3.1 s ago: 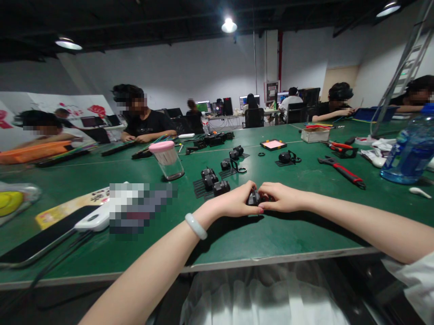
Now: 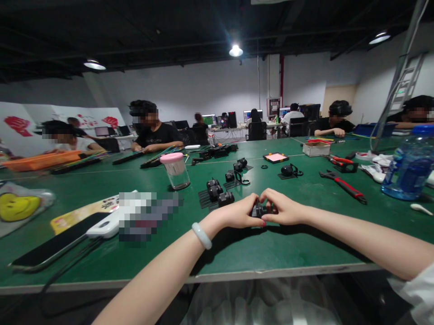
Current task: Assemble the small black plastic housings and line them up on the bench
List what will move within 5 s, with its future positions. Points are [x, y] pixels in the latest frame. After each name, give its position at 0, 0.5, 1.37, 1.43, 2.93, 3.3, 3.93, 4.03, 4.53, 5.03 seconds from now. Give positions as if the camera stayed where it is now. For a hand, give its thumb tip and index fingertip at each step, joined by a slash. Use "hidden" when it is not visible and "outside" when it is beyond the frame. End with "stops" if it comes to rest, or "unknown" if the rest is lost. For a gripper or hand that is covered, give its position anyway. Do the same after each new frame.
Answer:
black plastic housing with pins: [257, 210] [257, 210] [258, 210] [258, 210] [249, 198] [248, 194] [242, 190] [242, 190] [245, 191] [244, 194]
red-handled adjustable wrench: [344, 184] [344, 184] [344, 184] [344, 184] hidden [335, 166] [283, 185] [283, 185] [276, 191] [276, 191]
left hand: [265, 226]/[261, 207] [265, 226]/[262, 207] [265, 226]/[261, 207] [265, 226]/[261, 207] [257, 212]/[255, 187] [256, 205]/[253, 185] [245, 196]/[249, 185] [242, 195]/[249, 185] [241, 196]/[247, 185] [240, 184]/[247, 183]

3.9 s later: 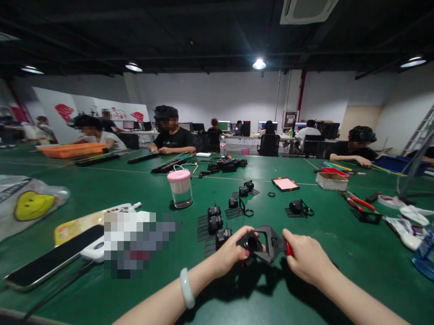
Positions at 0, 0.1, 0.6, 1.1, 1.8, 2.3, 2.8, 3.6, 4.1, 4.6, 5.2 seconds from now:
black plastic housing with pins: [249, 245] [249, 244] [252, 245] [251, 253] [268, 237] [269, 244] [268, 246] [268, 246] [268, 241] [267, 245] [264, 251]
red-handled adjustable wrench: [298, 250] [297, 249] [290, 252] [290, 257] [301, 247] [302, 256] [302, 261] [299, 260] [301, 257] [302, 252] [301, 257]
left hand: [251, 257]/[258, 237] [249, 255]/[257, 236] [248, 254]/[256, 235] [248, 239]/[256, 237] [270, 218]/[282, 222] [265, 227]/[279, 229] [265, 231]/[279, 231] [263, 233]/[279, 233] [263, 227]/[278, 226] [265, 225]/[280, 227] [267, 227]/[278, 242]
right hand: [295, 253]/[288, 246] [294, 253]/[287, 246] [290, 254]/[282, 247] [285, 256]/[283, 249] [290, 242]/[289, 235] [285, 243]/[282, 234] [282, 247]/[282, 239] [280, 246]/[282, 239] [281, 244]/[282, 235] [284, 245]/[284, 232] [285, 250]/[275, 228]

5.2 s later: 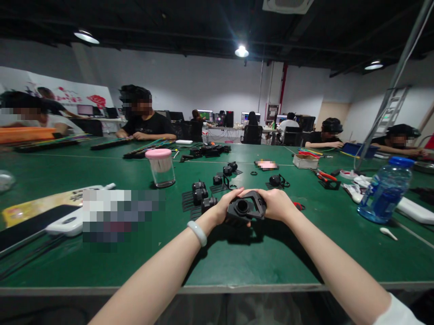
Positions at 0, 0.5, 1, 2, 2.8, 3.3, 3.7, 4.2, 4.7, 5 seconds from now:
black plastic housing with pins: [241, 208] [240, 210] [241, 211] [249, 208] [255, 206] [255, 207] [256, 206] [257, 206] [259, 201] [257, 198]
red-handled adjustable wrench: [271, 206] [269, 209] [269, 214] [299, 193] [323, 201] [324, 201] stops
left hand: [244, 189]/[253, 200] [244, 193]/[253, 202] [243, 194]/[254, 203] [247, 189]/[258, 194] [265, 211]/[263, 198] [264, 218]/[263, 196] [260, 218]/[260, 193] [258, 219]/[253, 218] [261, 225]/[261, 217] [262, 221]/[261, 211]
right hand: [260, 208]/[252, 192] [258, 210]/[249, 194] [252, 220]/[250, 201] [288, 191]/[287, 188] [304, 189]/[317, 193] [306, 190]/[313, 189] [284, 189]/[282, 176] [279, 190]/[279, 184] [279, 192]/[280, 190] [279, 195]/[283, 194]

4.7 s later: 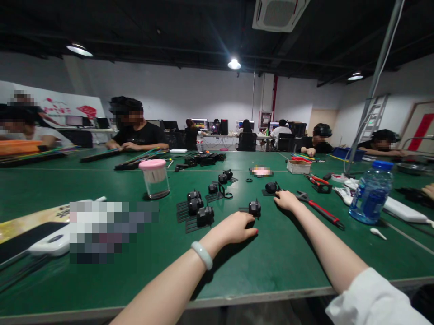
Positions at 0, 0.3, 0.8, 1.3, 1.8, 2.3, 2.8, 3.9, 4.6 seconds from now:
black plastic housing with pins: [254, 209] [253, 205] [249, 197] [249, 192] stops
black plastic housing with pins: [271, 188] [272, 190] [272, 199] [260, 210] [250, 210] [245, 211] stops
left hand: [258, 232]/[257, 224] [259, 228]/[258, 218] [258, 218]/[254, 210] [251, 208]/[253, 202] [247, 202]/[252, 199] [246, 216]/[250, 205] [246, 220]/[248, 207] [248, 222]/[250, 200] [249, 222]/[252, 200]
right hand: [275, 198]/[276, 196] [275, 201]/[279, 200] [275, 207]/[278, 206] [267, 219]/[267, 219] [259, 220]/[261, 222] [254, 224]/[257, 227] [255, 223]/[258, 225] [255, 219]/[253, 215] [255, 219]/[252, 214]

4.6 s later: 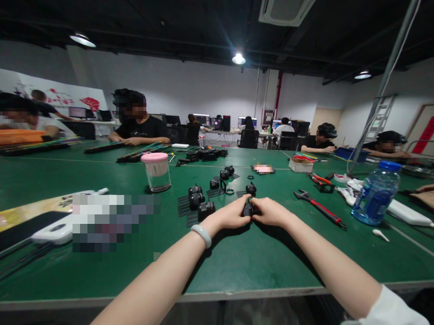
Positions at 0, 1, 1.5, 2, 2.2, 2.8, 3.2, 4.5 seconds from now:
black plastic ring nut: [252, 209] [252, 208] [253, 207] [260, 200] [257, 200] [252, 204] stops
right hand: [256, 216]/[254, 211] [255, 215]/[250, 207] [255, 215]/[254, 207] [263, 206]/[253, 194] [259, 208]/[249, 191] [255, 214]/[249, 195] [251, 212]/[249, 200] [253, 212]/[248, 202]

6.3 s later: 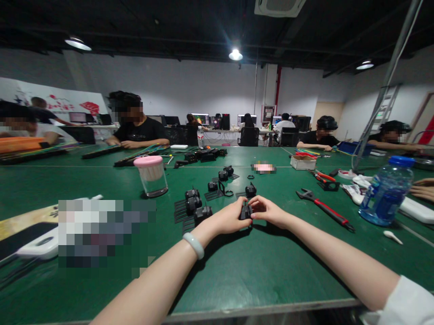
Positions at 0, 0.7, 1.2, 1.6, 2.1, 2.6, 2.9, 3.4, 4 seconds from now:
right hand: [253, 219]/[251, 206] [252, 210]/[248, 208] [253, 213]/[250, 202] [253, 221]/[251, 204] [252, 217]/[250, 206] [250, 211]/[247, 207] [250, 209]/[247, 207] [250, 208]/[247, 208] [253, 220]/[251, 206]

